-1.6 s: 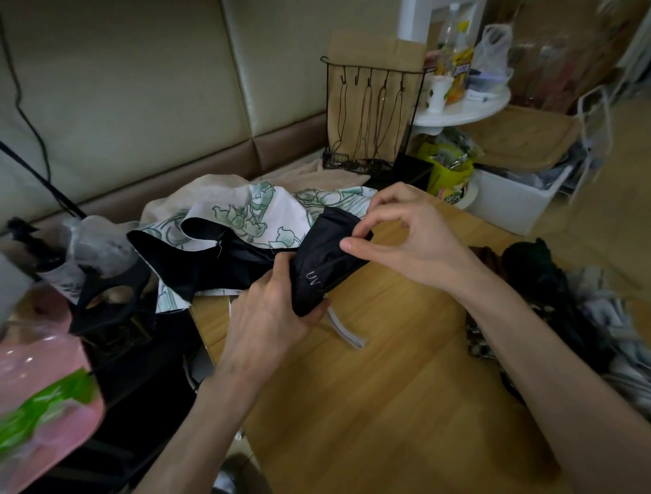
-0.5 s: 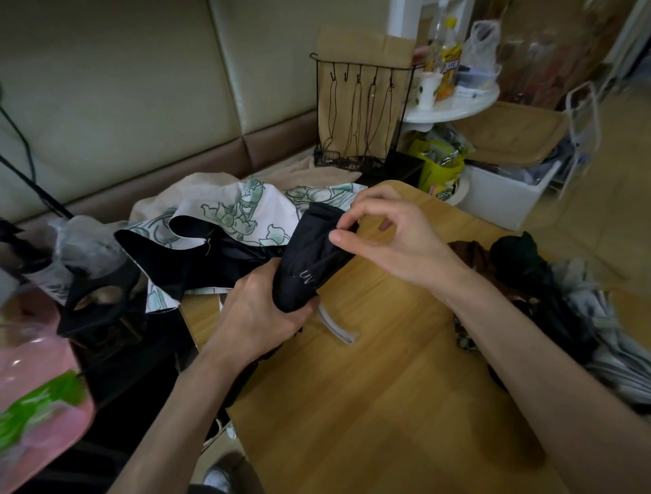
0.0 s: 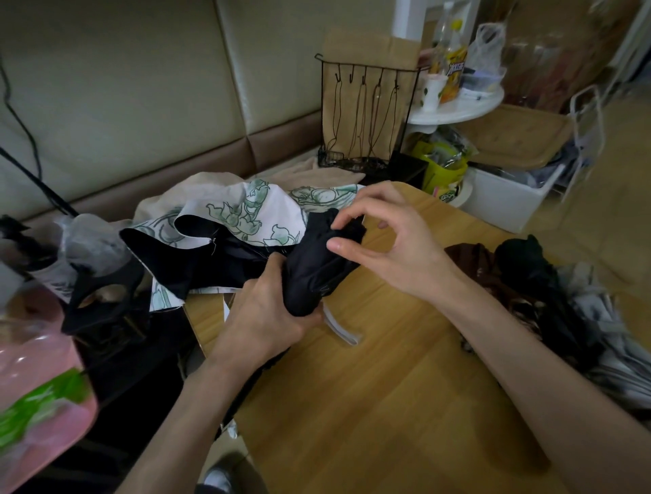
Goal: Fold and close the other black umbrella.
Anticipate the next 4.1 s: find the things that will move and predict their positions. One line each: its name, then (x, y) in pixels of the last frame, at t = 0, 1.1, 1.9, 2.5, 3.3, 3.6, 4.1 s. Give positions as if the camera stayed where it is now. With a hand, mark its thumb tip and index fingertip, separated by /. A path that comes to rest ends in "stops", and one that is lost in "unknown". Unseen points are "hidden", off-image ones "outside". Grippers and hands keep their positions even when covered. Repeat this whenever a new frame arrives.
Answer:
black folding umbrella: (309, 277) (300, 268) (301, 266) (302, 268) (315, 275) (307, 270) (306, 276)
left hand: (325, 306)/(295, 272) (316, 296)/(281, 257) (312, 297)/(281, 253) (311, 295)/(284, 252) (321, 297)/(294, 253) (327, 293)/(293, 256) (318, 307)/(297, 266)
right hand: (333, 245)/(338, 227) (343, 236)/(345, 223) (349, 223)/(346, 221) (345, 216)/(340, 217) (341, 229)/(352, 235) (343, 218)/(347, 214) (334, 242)/(342, 233)

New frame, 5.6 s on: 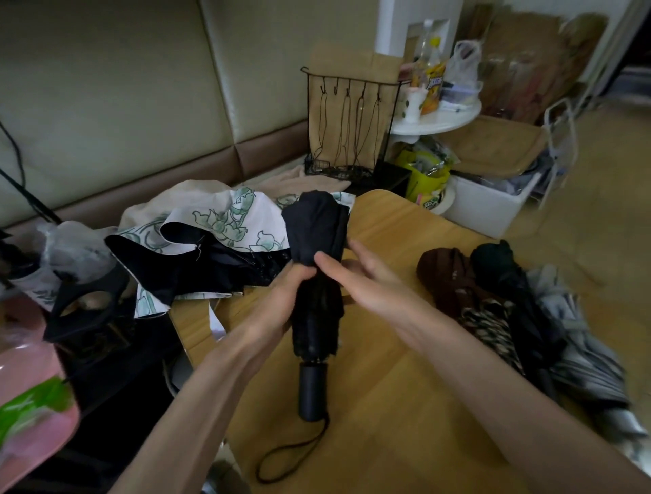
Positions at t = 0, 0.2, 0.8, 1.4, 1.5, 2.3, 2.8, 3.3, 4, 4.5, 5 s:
black folding umbrella: (317, 290) (339, 294) (324, 295) (348, 296) (348, 299) (347, 309) (332, 297) (324, 294) (307, 284) (312, 291) (325, 297)
left hand: (325, 266)/(325, 262) (335, 284)/(341, 280) (316, 280)/(315, 279) (330, 286)/(330, 278) (333, 287)/(330, 280) (344, 274)/(343, 275) (325, 270)/(323, 268) (318, 264)/(317, 255) (308, 262)/(302, 257) (303, 257)/(303, 256) (305, 259)/(313, 265)
right hand: (316, 256)/(325, 240) (341, 262)/(336, 247) (315, 276)/(311, 262) (351, 261)/(339, 259) (344, 272)/(335, 266) (345, 282)/(367, 257) (369, 255)/(365, 259) (345, 258)/(348, 259) (322, 283)/(323, 266) (338, 274)/(324, 247) (334, 261)/(322, 271)

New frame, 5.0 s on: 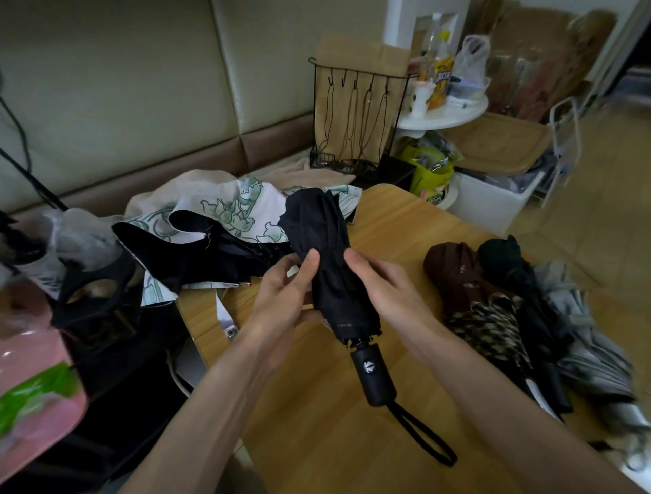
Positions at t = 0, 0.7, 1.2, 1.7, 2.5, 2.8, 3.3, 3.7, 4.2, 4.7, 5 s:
black folding umbrella: (336, 288) (330, 301) (315, 307) (309, 303) (309, 292) (315, 301) (319, 295) (346, 298) (347, 297) (347, 293) (343, 298)
left hand: (316, 250)/(323, 256) (336, 270)/(322, 264) (337, 267)/(318, 262) (314, 260)/(302, 258) (329, 311)/(320, 269) (319, 265)/(318, 255) (321, 263)/(322, 262) (345, 260)/(340, 260) (337, 263)/(339, 259) (332, 261)/(339, 258) (329, 266)/(336, 259)
right hand: (346, 252)/(333, 262) (351, 251)/(347, 259) (335, 258)/(338, 253) (367, 256)/(361, 270) (316, 279)/(322, 278) (329, 276)/(322, 267) (325, 263)/(330, 254) (354, 256)/(345, 260) (349, 260)/(346, 263) (356, 247)/(346, 257) (339, 269)/(342, 269)

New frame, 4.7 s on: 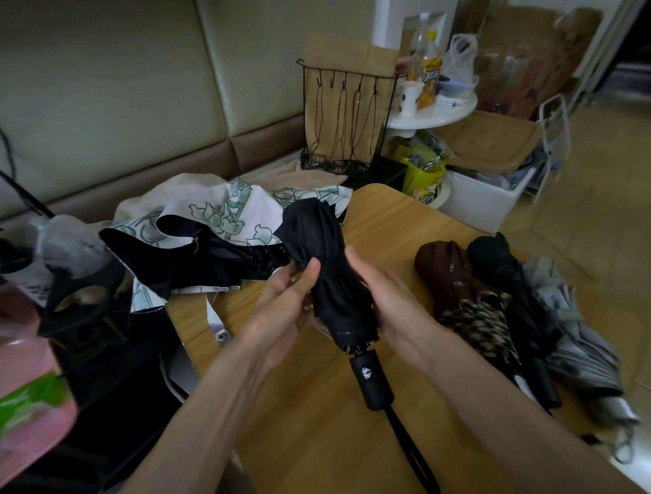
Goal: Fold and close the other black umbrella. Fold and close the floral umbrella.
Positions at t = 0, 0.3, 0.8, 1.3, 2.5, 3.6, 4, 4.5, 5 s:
black folding umbrella: (337, 294) (331, 300) (384, 329) (427, 335) (337, 316) stops
white and green floral umbrella: (215, 234) (215, 234) (215, 234) (215, 234) (235, 199) (236, 203) (275, 186) (236, 218) (221, 238)
left hand: (321, 263)/(328, 259) (318, 268)/(325, 260) (376, 284)/(364, 292) (346, 284)/(350, 275) (240, 260)/(236, 255) (275, 267)/(279, 262) (174, 264)/(192, 257) (248, 228)/(218, 206) (177, 225)/(174, 221)
right hand: (343, 248)/(335, 258) (327, 270)/(331, 270) (417, 239)/(408, 239) (375, 261)/(371, 255) (368, 168)/(384, 160) (242, 203)/(266, 210) (280, 186)/(305, 173) (202, 265)/(250, 158) (319, 165)/(333, 141)

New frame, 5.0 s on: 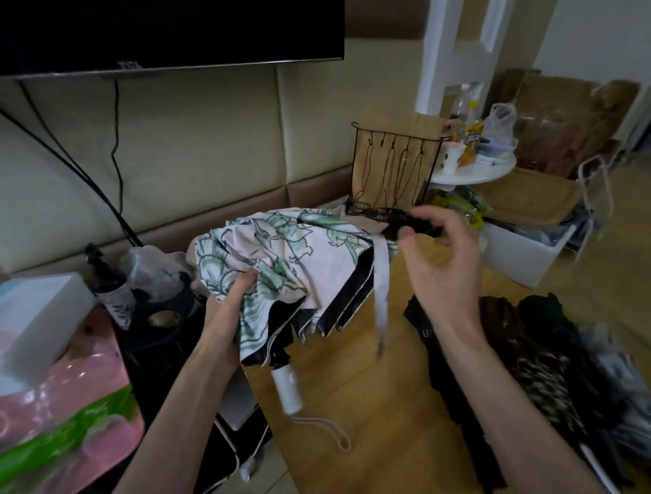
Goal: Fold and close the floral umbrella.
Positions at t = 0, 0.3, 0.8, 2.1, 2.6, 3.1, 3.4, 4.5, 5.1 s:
white and green floral umbrella: (283, 277) (300, 281) (330, 271) (290, 271) (292, 271) (307, 259) (293, 258) (300, 261) (298, 265)
left hand: (263, 267)/(254, 262) (294, 273)/(280, 260) (307, 260)/(324, 266) (345, 336)/(331, 361) (355, 364)/(331, 379) (344, 338)/(336, 348) (337, 330)/(331, 348) (354, 341)/(327, 355) (340, 338)/(328, 352)
right hand: (398, 228)/(410, 208) (314, 288)/(337, 266) (313, 289)/(326, 267) (335, 242)/(317, 241) (299, 276)/(349, 240) (318, 262)/(356, 221) (372, 200)/(394, 179) (360, 254)/(360, 236) (377, 209)/(377, 210)

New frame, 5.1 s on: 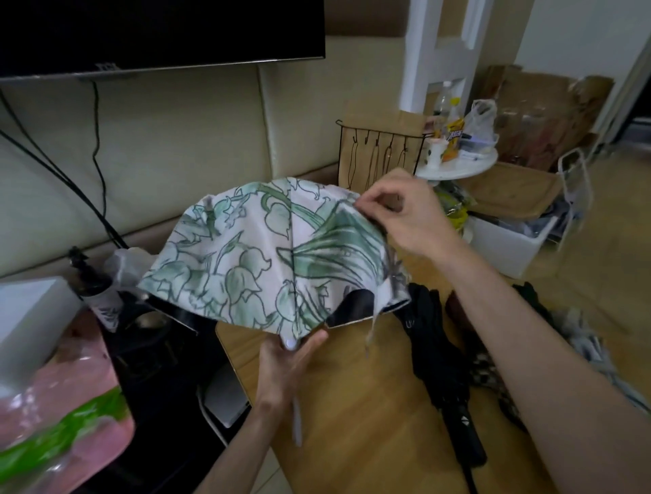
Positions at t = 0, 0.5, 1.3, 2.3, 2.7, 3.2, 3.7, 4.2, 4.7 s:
white and green floral umbrella: (282, 262) (263, 261) (264, 257) (275, 247) (304, 247) (310, 263) (297, 264) (300, 276) (290, 265)
left hand: (324, 332)/(314, 345) (311, 325)/(295, 350) (305, 321)/(292, 338) (317, 318)/(300, 333) (351, 334)/(334, 329) (340, 285)/(269, 252) (298, 284)/(323, 285) (288, 287)/(308, 288) (267, 275)/(249, 268)
right hand: (356, 205)/(356, 206) (356, 253)/(348, 209) (400, 223)/(394, 217) (351, 246)/(359, 244) (312, 252)/(325, 235) (309, 276)/(329, 239) (307, 265)/(316, 234) (345, 215)/(341, 230) (372, 256)/(375, 219)

